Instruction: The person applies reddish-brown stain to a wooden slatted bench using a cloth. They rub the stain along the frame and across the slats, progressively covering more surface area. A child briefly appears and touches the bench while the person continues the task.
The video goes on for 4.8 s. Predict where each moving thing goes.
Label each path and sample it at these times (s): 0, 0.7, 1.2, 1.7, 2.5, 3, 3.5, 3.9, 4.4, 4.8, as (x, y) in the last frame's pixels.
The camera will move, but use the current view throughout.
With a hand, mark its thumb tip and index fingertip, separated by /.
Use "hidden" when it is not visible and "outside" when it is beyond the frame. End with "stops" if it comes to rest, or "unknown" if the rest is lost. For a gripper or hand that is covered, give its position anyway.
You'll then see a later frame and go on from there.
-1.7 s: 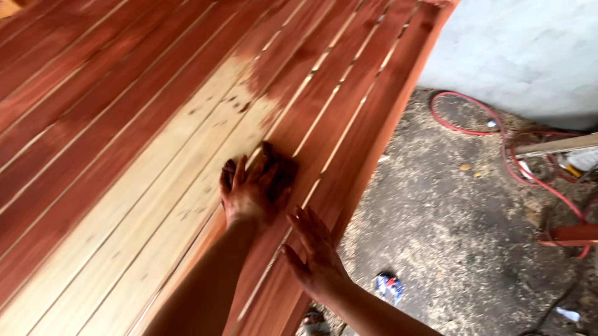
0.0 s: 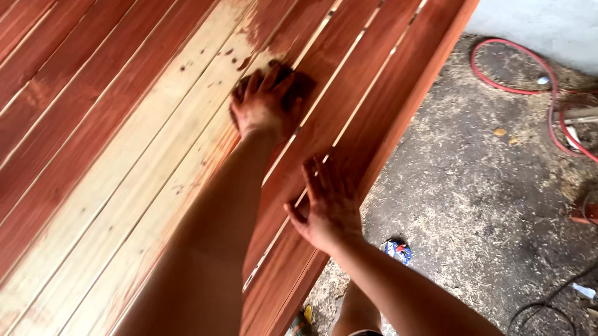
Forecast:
dark stain-soaked cloth: (278, 91) (134, 295) (182, 271) (129, 292) (250, 98) (118, 274) (245, 94) (223, 136) (188, 181) (271, 54)
left hand: (298, 105)/(289, 78) (159, 307)/(135, 291) (213, 270)/(206, 248) (165, 294)/(141, 275) (276, 109)/(272, 94) (150, 284)/(138, 259) (278, 100)/(274, 81) (244, 152)/(242, 132) (229, 187)/(220, 156) (306, 53)/(299, 32)

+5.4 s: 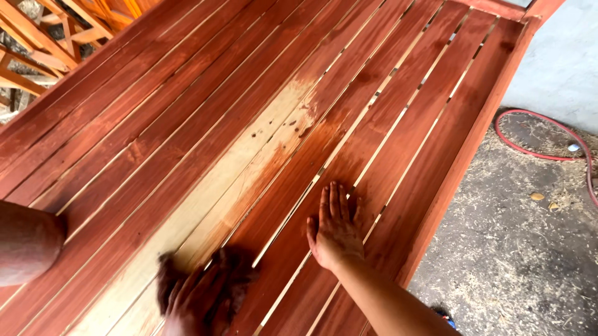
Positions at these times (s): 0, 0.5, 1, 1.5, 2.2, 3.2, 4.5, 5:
dark stain-soaked cloth: (206, 285) (298, 138) (299, 160) (212, 247) (228, 205) (210, 265) (341, 105) (259, 206)
left hand: (229, 290)/(227, 259) (328, 136)/(323, 120) (320, 180)/(318, 159) (189, 241)/(206, 244) (262, 226)/(256, 197) (231, 275)/(225, 248) (359, 104)/(353, 90) (277, 215)/(266, 188)
right hand: (309, 216)/(328, 185) (307, 225)/(327, 192) (307, 221)/(326, 189) (309, 216)/(326, 185) (312, 222)/(329, 192) (313, 217)/(329, 187) (361, 131)/(368, 108) (325, 129)/(333, 104)

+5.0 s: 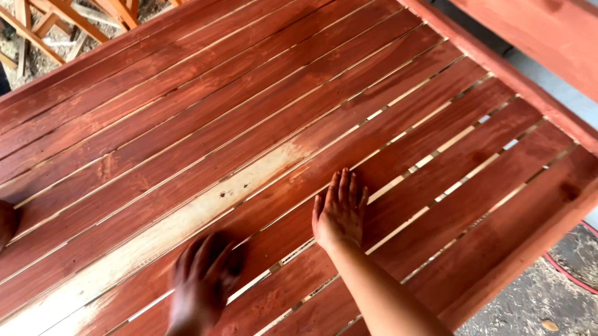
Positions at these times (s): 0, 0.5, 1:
dark stain-soaked cloth: (215, 261) (311, 131) (234, 270)
left hand: (232, 276)/(229, 244) (320, 144)/(319, 121) (247, 284)/(254, 252)

